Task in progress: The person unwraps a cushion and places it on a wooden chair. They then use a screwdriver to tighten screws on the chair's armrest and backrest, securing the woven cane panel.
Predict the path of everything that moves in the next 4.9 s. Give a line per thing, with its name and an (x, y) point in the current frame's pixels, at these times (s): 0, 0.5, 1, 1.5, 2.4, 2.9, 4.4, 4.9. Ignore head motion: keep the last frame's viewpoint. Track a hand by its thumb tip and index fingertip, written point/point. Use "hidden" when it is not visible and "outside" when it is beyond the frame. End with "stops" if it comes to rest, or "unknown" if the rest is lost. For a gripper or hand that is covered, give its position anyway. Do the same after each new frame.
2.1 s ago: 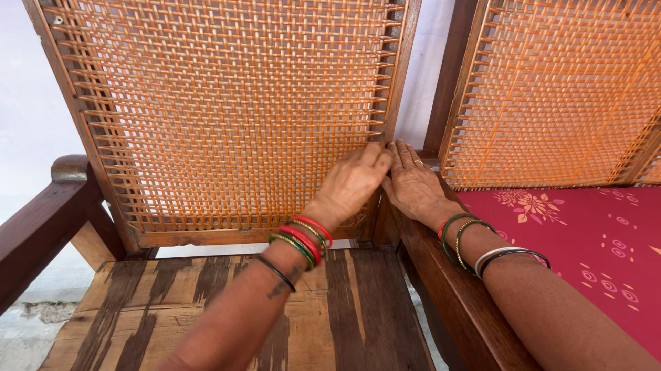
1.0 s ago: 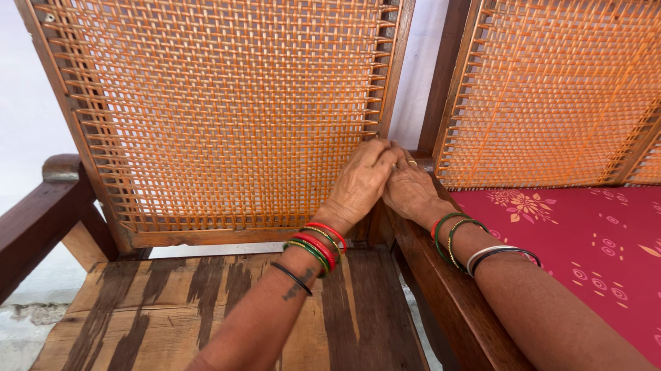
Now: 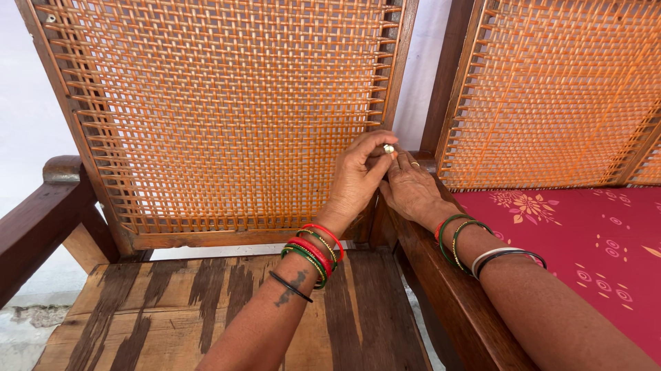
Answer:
small brass-coloured screwdriver: (387, 149) (397, 138) (384, 146) (364, 148) (380, 134) (372, 137) (402, 152) (415, 169)
left hand: (394, 155)/(397, 138) (400, 145)/(404, 125) (386, 149)/(387, 135) (382, 147)/(372, 135) (383, 140)/(391, 121) (381, 142)/(387, 120) (406, 154)/(404, 141) (394, 182)/(422, 153)
right hand: (381, 182)/(391, 152) (381, 182)/(393, 151) (383, 182)/(398, 145) (385, 182)/(401, 144) (385, 190)/(396, 160) (384, 190)/(396, 160) (385, 194)/(397, 160) (384, 193)/(402, 179)

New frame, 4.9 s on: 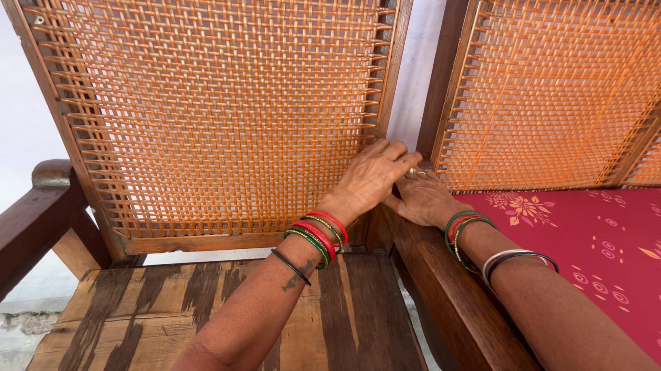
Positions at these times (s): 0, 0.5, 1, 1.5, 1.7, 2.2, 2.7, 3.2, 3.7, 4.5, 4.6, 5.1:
small brass-coloured screwdriver: (410, 172) (399, 147) (401, 145) (347, 104) (358, 107) (363, 109) (337, 118) (291, 135) (316, 91) (439, 27) (439, 19) (432, 16)
left hand: (389, 186)/(417, 156) (392, 152)/(398, 137) (396, 152)/(404, 135) (362, 107)/(357, 93) (368, 110)/(369, 94) (373, 114)/(374, 98) (347, 122)/(346, 105) (302, 142)/(301, 122) (311, 101)/(303, 73) (344, 126)/(349, 76) (340, 129)/(345, 83) (343, 129)/(349, 88)
right hand: (380, 196)/(398, 182) (381, 198)/(393, 163) (381, 200)/(394, 167) (389, 176)/(399, 153) (390, 174)/(400, 151) (385, 188)/(396, 165) (387, 189)/(396, 167) (329, 160)/(336, 115) (317, 119)/(319, 59) (436, 26)/(457, 11) (434, 18)/(454, 2) (425, 21)/(440, 7)

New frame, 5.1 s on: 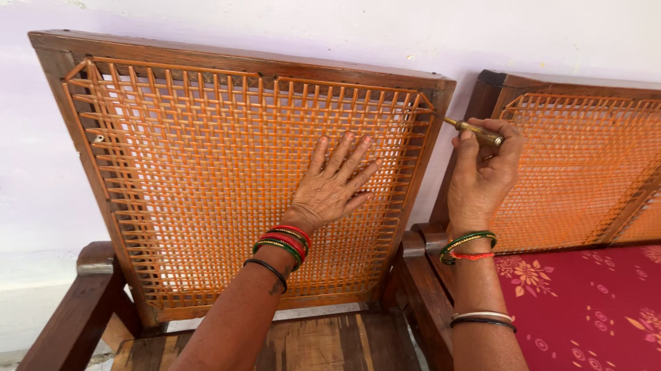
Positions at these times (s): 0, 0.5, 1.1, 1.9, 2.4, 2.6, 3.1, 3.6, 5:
small brass-coloured screwdriver: (474, 130) (473, 126) (464, 128) (467, 128) (466, 128) (471, 126) (464, 127) (454, 126) (459, 124)
left hand: (371, 199)/(378, 161) (374, 199)/(382, 159) (370, 200)/(378, 163) (369, 197)/(378, 161) (375, 169)/(382, 102) stops
right hand: (468, 133)/(483, 124) (472, 130)/(484, 123) (464, 130)/(475, 126) (466, 129)/(477, 131) (465, 132)/(474, 127) (470, 125)/(478, 123) (467, 125)/(469, 125) (457, 137)/(468, 133) (459, 133)/(480, 134)

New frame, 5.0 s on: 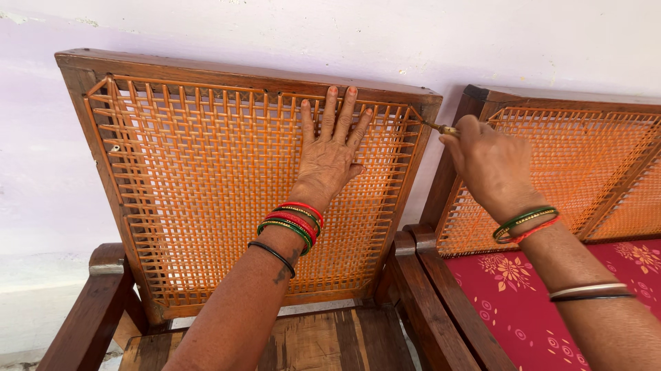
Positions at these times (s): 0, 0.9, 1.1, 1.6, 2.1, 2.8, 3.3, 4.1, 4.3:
small brass-coloured screwdriver: (446, 130) (448, 131) (444, 130) (453, 133) (453, 131) (449, 135) (426, 157) (408, 132) (405, 120)
right hand: (446, 139)/(466, 139) (452, 140)/(463, 130) (461, 138)/(466, 137) (453, 143)/(469, 130) (453, 138)/(472, 140) (447, 138)/(456, 141) (431, 171)/(437, 159) (432, 196)/(447, 168) (421, 181)/(435, 146)

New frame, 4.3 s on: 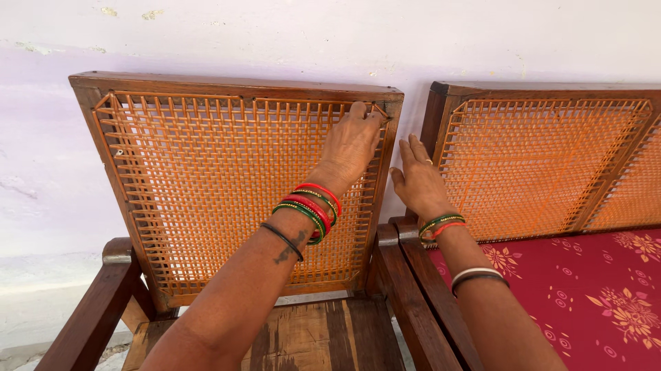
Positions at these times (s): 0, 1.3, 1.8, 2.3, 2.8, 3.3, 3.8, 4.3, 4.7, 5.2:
small brass-coloured screwdriver: (372, 114) (398, 126) (407, 129) (403, 140) (399, 128) (400, 126) (406, 152) (394, 131) (399, 145) (381, 143)
left hand: (374, 133)/(372, 124) (400, 131)/(405, 113) (407, 134)/(404, 122) (395, 143)/(403, 127) (403, 131)/(405, 114) (404, 133)/(400, 117) (388, 152)/(410, 133) (400, 132)/(398, 116) (393, 146)/(401, 127) (384, 145)/(385, 126)
right hand: (396, 170)/(407, 138) (398, 190)/(411, 160) (418, 167)/(428, 131) (414, 173)/(427, 137) (413, 174)/(423, 140) (387, 170)/(401, 135) (386, 180)/(389, 159) (382, 179)/(388, 144) (385, 180)/(387, 156) (380, 179)/(389, 142)

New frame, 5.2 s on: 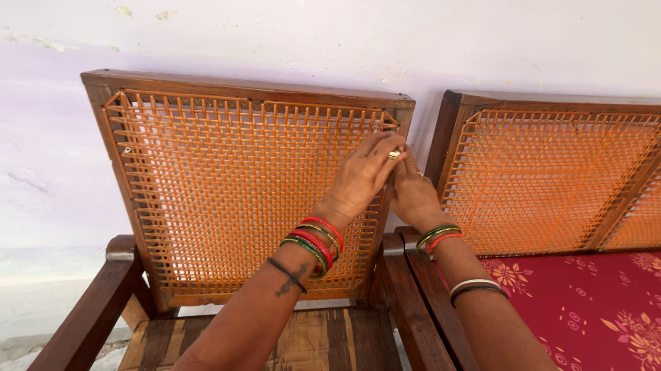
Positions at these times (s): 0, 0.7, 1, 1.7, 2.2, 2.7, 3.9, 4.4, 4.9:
small brass-coloured screwdriver: (395, 154) (407, 154) (439, 128) (413, 121) (411, 118) (405, 119) (406, 117) (411, 115) (417, 116)
left hand: (398, 156)/(400, 136) (370, 163)/(404, 127) (344, 177)/(351, 119) (341, 189)/(350, 127) (341, 188)/(351, 128) (342, 187)/(351, 128) (342, 188)/(352, 127) (342, 187)/(351, 127) (330, 168)/(320, 100)
right hand: (390, 188)/(400, 151) (396, 158)/(399, 148) (435, 132)/(442, 125) (410, 130)/(418, 116) (409, 119)/(420, 116) (416, 128)/(417, 118) (408, 120)/(421, 122) (411, 117)/(422, 115) (415, 119)/(433, 119)

